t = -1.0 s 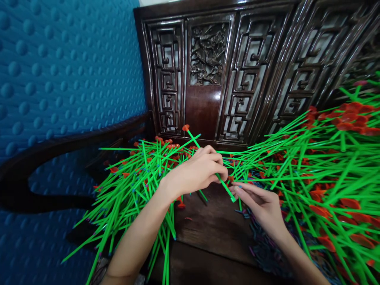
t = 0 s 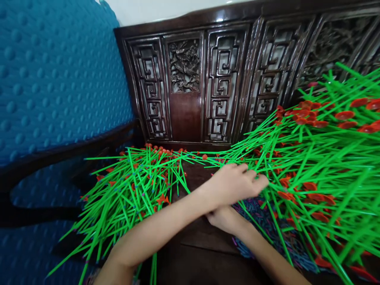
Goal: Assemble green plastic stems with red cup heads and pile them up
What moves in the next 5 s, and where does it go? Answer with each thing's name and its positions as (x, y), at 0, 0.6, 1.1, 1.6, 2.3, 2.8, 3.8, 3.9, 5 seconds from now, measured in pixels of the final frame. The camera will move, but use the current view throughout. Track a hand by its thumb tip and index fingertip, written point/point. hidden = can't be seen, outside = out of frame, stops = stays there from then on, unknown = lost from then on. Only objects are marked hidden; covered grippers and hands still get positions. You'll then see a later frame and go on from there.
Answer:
green stem with red cup: hidden hidden hidden hidden hidden (199, 156) (187, 167) (186, 168) (182, 171)
left hand: (254, 183)/(258, 183) (210, 153)/(212, 145) (195, 161)/(194, 158) (196, 165)/(195, 162) (195, 167)/(200, 169) (207, 155)/(212, 156) (206, 173)/(206, 173) (205, 175)/(205, 175) (200, 179)/(202, 185)
right hand: (201, 205)/(195, 202) (203, 206)/(200, 211) (204, 205)/(202, 211) (203, 205)/(202, 211) (204, 205)/(201, 209) (205, 201)/(200, 204) (213, 182)/(211, 179) (213, 181)/(212, 177) (215, 187)/(214, 185)

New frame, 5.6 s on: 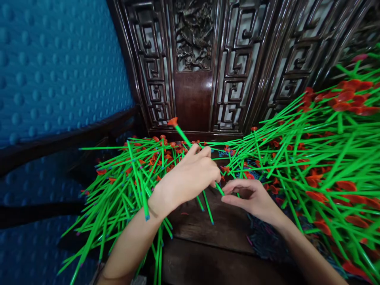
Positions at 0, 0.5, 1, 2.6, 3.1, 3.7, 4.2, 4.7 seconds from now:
green stem with red cup: (198, 158) (214, 171) (222, 176) hidden hidden hidden hidden hidden
bunch of green stems with red cups: hidden hidden hidden hidden (203, 182) (201, 180) (199, 178) (138, 172)
left hand: (216, 180)/(213, 184) (228, 144)/(234, 118) (226, 159)/(248, 147) (225, 247)/(251, 238) outside/(162, 283) unknown
right hand: (221, 199)/(222, 191) (214, 202)/(222, 205) (214, 197)/(218, 199) (203, 184)/(208, 186) (192, 180)/(201, 168) (192, 170)/(196, 165) (184, 163)/(187, 172) (124, 135)/(128, 150)

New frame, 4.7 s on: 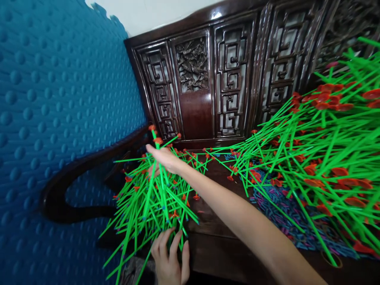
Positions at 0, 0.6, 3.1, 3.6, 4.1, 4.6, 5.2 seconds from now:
bunch of green stems with red cups: (159, 176) (166, 181) hidden hidden hidden hidden hidden
small bunch of green stems with red cups: hidden hidden (242, 143) (251, 101) (268, 143) hidden hidden
green stem with red cup: hidden hidden hidden hidden hidden (266, 147) (249, 164)
left hand: (181, 240)/(180, 233) (178, 236)/(177, 231) (175, 237)/(173, 237) (176, 238)/(173, 238) (178, 242)/(173, 239) (178, 225)/(169, 217) (166, 223)/(167, 230)
right hand: (148, 147)/(150, 159) (165, 151)/(169, 160) (233, 146)/(234, 143) (239, 103)/(237, 102) (262, 138)/(263, 144) (249, 139)/(246, 141) (233, 159)/(220, 159)

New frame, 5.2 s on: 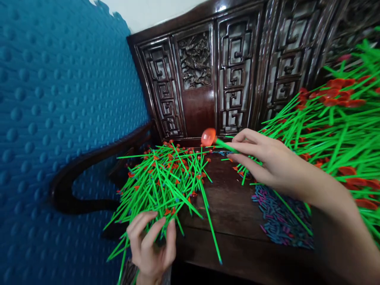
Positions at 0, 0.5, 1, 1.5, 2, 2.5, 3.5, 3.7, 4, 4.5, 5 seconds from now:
green stem with red cup: (249, 161) (263, 165) (230, 137) (214, 126) (234, 135) (219, 135) (205, 139) (204, 137) (201, 134) (206, 132) (206, 133)
small blue plastic plug: hidden hidden hidden hidden hidden hidden hidden hidden (246, 133) (255, 124) (255, 130)
left hand: (166, 217)/(167, 224) (273, 148)/(280, 137) (221, 140)/(224, 135) (212, 131)/(220, 124) (243, 138)/(238, 134) (235, 135)/(234, 133) (234, 139)/(226, 141) (231, 135)/(225, 136) (225, 130)/(219, 132) (224, 129)/(222, 131) (226, 132)/(225, 133)
right hand: (233, 156)/(220, 156) (257, 156)/(250, 170) (288, 132)/(287, 132) (241, 173)/(235, 174) (245, 169)/(243, 170) (234, 170)/(235, 165) (242, 178)/(237, 174) (237, 169)/(232, 167) (250, 137)/(243, 137) (261, 124)/(258, 125) (256, 129)/(252, 131)

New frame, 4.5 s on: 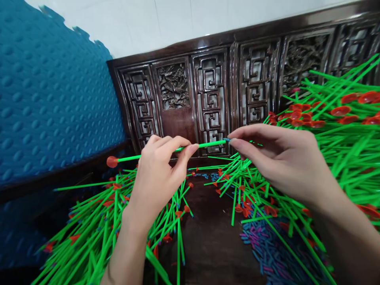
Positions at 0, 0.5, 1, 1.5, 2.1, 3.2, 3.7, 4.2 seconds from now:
green stem with red cup: (171, 151) (170, 152) (161, 117) (191, 156) (218, 188) (221, 190) (186, 162) (156, 192)
small blue plastic plug: (228, 140) (228, 148) hidden hidden hidden hidden hidden hidden
left hand: (193, 147)/(192, 150) (196, 151)/(195, 153) (190, 138)/(185, 128) (197, 144)/(166, 95) (225, 179)/(231, 168) (230, 188)/(234, 151) (187, 162)/(193, 145) (165, 183)/(169, 179)
right hand: (234, 140)/(231, 141) (229, 147)/(225, 149) (221, 189)/(212, 163) (205, 220)/(200, 218) (213, 222)/(214, 222) (212, 227)/(211, 226) (210, 234)/(209, 240) (233, 217)/(235, 223)

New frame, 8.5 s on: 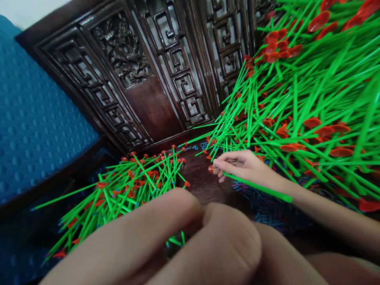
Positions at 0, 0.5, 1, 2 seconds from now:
green stem with red cup: (249, 184) (245, 172) (201, 159) (166, 153)

